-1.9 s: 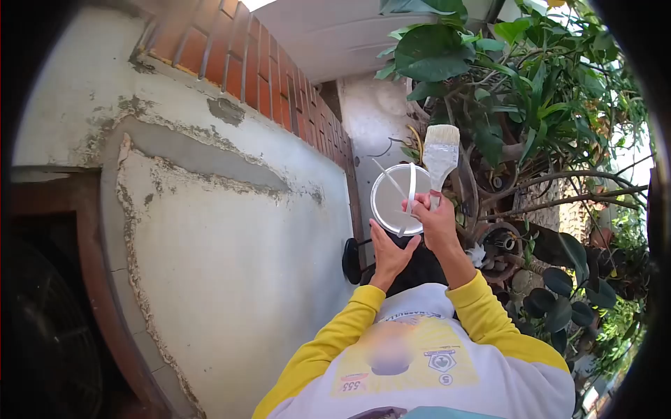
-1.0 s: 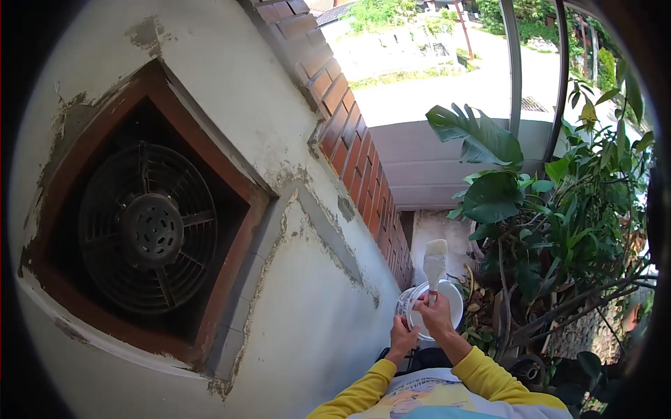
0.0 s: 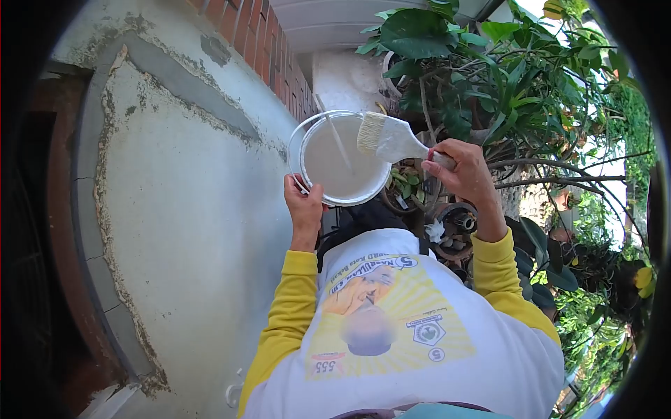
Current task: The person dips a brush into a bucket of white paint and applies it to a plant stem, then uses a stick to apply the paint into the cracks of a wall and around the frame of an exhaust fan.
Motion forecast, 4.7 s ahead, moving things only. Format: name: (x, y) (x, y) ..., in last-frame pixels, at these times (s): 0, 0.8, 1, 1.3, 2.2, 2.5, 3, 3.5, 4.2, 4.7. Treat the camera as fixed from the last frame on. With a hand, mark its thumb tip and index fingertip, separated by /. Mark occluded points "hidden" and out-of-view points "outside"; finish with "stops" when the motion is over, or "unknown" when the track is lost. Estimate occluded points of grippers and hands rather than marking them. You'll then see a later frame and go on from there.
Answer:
white paint bucket: (345, 158) (339, 164) (348, 164) (357, 170) (368, 177) (363, 180) (362, 181) (362, 179) (380, 178) (375, 179)
wide white paintbrush: (396, 142) (412, 117) (422, 117) (472, 153) (607, 180) (576, 177) stops
thin stick-like brush: (333, 131) (326, 144) (337, 144) (347, 147) (363, 154) (357, 159) (355, 160) (357, 159) (376, 155) (372, 141)
left hand: (318, 185)/(307, 179) (312, 191)/(302, 189) (327, 190)/(318, 185) (334, 190)/(328, 183) (344, 192)/(338, 185) (340, 196)/(333, 189) (340, 197)/(334, 190) (341, 193)/(334, 186) (352, 197)/(341, 192) (349, 196)/(337, 190)
right hand: (426, 165)/(436, 155) (421, 155)/(416, 154) (432, 156)/(429, 154) (470, 180)/(467, 181) (602, 205)/(607, 201) (577, 204)/(580, 198) (572, 207)/(578, 201) (579, 210)/(595, 208) (375, 113)/(382, 111) (358, 108)/(363, 106)

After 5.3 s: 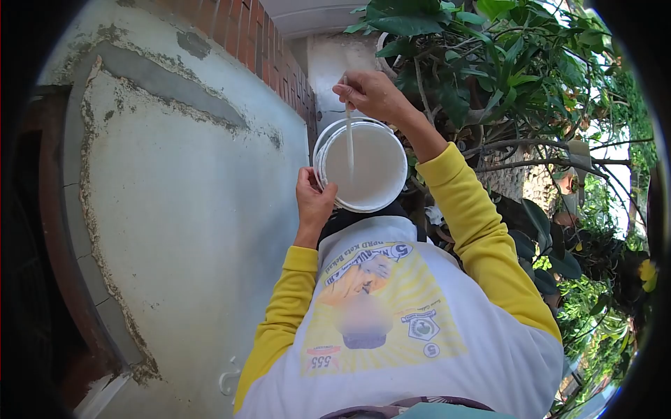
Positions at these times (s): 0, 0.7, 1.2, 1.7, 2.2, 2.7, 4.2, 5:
white paint bucket: (362, 166) (335, 153) (331, 152) (335, 157) (320, 161) (310, 167) (307, 169) (302, 173)
thin stick-like brush: (349, 126) (348, 131) (350, 150) (354, 161) (356, 163) (361, 155) (340, 175) (369, 158)
left hand: (333, 182)/(322, 176) (300, 152)/(287, 149) (295, 139)/(301, 150) (301, 150)/(313, 134) (286, 153)/(291, 132) (274, 173)/(280, 145) (280, 160)/(282, 143) (276, 167)/(278, 148)
right hand: (337, 90)/(344, 92) (346, 132)/(348, 121) (348, 161)/(353, 151) (358, 180)/(359, 172) (372, 188)/(368, 180) (421, 167)/(410, 163) (361, 211)/(348, 207) (404, 165)/(401, 164)

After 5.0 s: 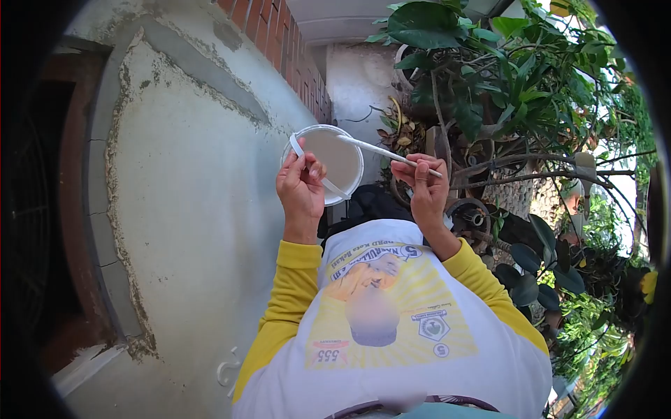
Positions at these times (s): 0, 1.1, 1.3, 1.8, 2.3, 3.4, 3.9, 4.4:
white paint bucket: (325, 164) (313, 182) (317, 186) (319, 179) (321, 184) (317, 185) stops
left hand: (301, 156)/(304, 139) (291, 171)/(293, 157) (293, 175)/(294, 162) (302, 174)/(302, 161) (303, 176)/(304, 162) (300, 177)/(301, 163) stops

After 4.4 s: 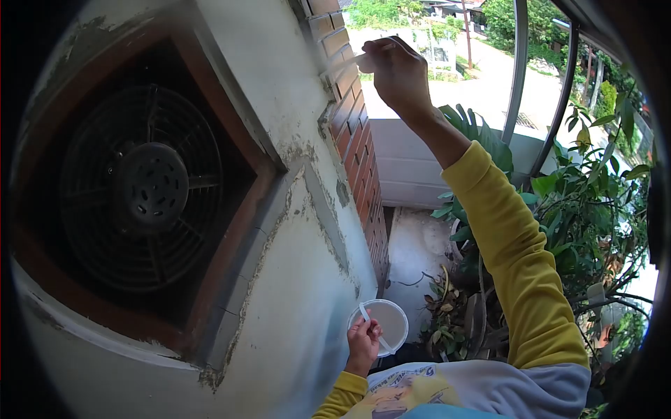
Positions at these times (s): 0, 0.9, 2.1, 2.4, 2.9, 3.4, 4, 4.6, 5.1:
white paint bucket: (380, 327) (378, 329) (383, 309) (384, 297) (383, 306) (379, 306) (375, 310) stops
thin stick-like brush: (354, 60) (332, 36) outside (334, 36) outside outside outside outside outside
left hand: (368, 320)/(370, 310) (366, 320)/(368, 310) (380, 302)/(380, 278) (377, 286)/(379, 260) (378, 290)/(380, 268) (373, 294)/(373, 272) (367, 295)/(366, 275) unknown
right hand: (367, 48)/(371, 52) (360, 61)/(356, 54) (343, 3)/outside (371, 70)/(367, 62) outside outside outside unknown

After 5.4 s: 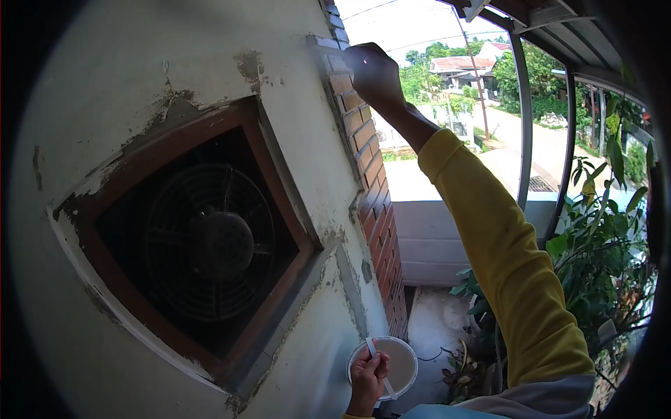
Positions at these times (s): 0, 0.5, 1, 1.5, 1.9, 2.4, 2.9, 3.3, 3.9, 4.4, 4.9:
white paint bucket: (384, 368) (383, 370) (384, 367) (386, 352) (391, 354) (390, 364) (395, 361) (389, 362) (384, 373) (390, 379) (382, 375)
thin stick-like brush: (338, 57) (334, 43) (356, 113) (424, 234) (433, 356) (409, 368) (421, 351) (441, 347) (395, 133) (338, 60) (342, 67)
left hand: (378, 356)/(376, 339) (376, 357)/(375, 342) (377, 355)/(378, 337) (370, 337)/(378, 325) (375, 342)/(383, 330) (379, 347)/(387, 339) (377, 348)/(386, 337) (370, 347)/(378, 337) (372, 362)/(380, 350) (377, 367)/(384, 356) (373, 362)/(379, 351)
right hand: (352, 56)/(350, 57) (353, 48)/(349, 47) (377, 123)/(376, 119) (479, 250)/(467, 243) (459, 357)/(457, 354) (411, 374)/(412, 371) (445, 351)/(437, 352) (494, 342)/(482, 343) (464, 166)/(447, 155) (357, 68)/(353, 65) (361, 75)/(356, 71)

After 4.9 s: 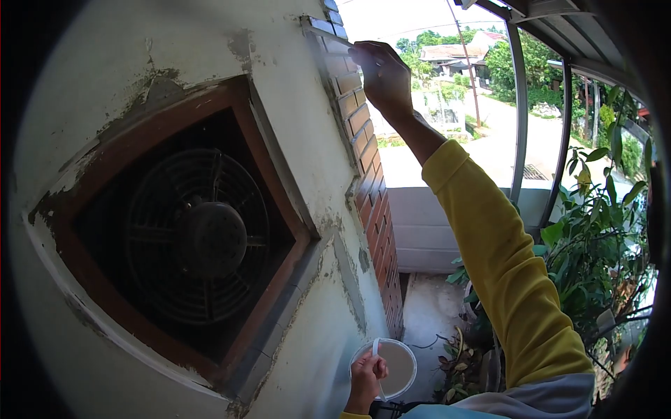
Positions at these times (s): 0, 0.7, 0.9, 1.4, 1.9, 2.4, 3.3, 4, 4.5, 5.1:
thin stick-like brush: (343, 43) (333, 32) (330, 38) (334, 57) (347, 86) (334, 33) (352, 84) (375, 147) (372, 159) (369, 173)
right hand: (363, 51)/(357, 48) (352, 44)/(349, 41) (347, 51)/(344, 49) (360, 69)/(357, 64) (370, 103)/(369, 97) (358, 46)/(356, 43) (374, 99)/(372, 94) (397, 149)/(394, 148) (377, 46)/(372, 48) (386, 195)/(385, 191)

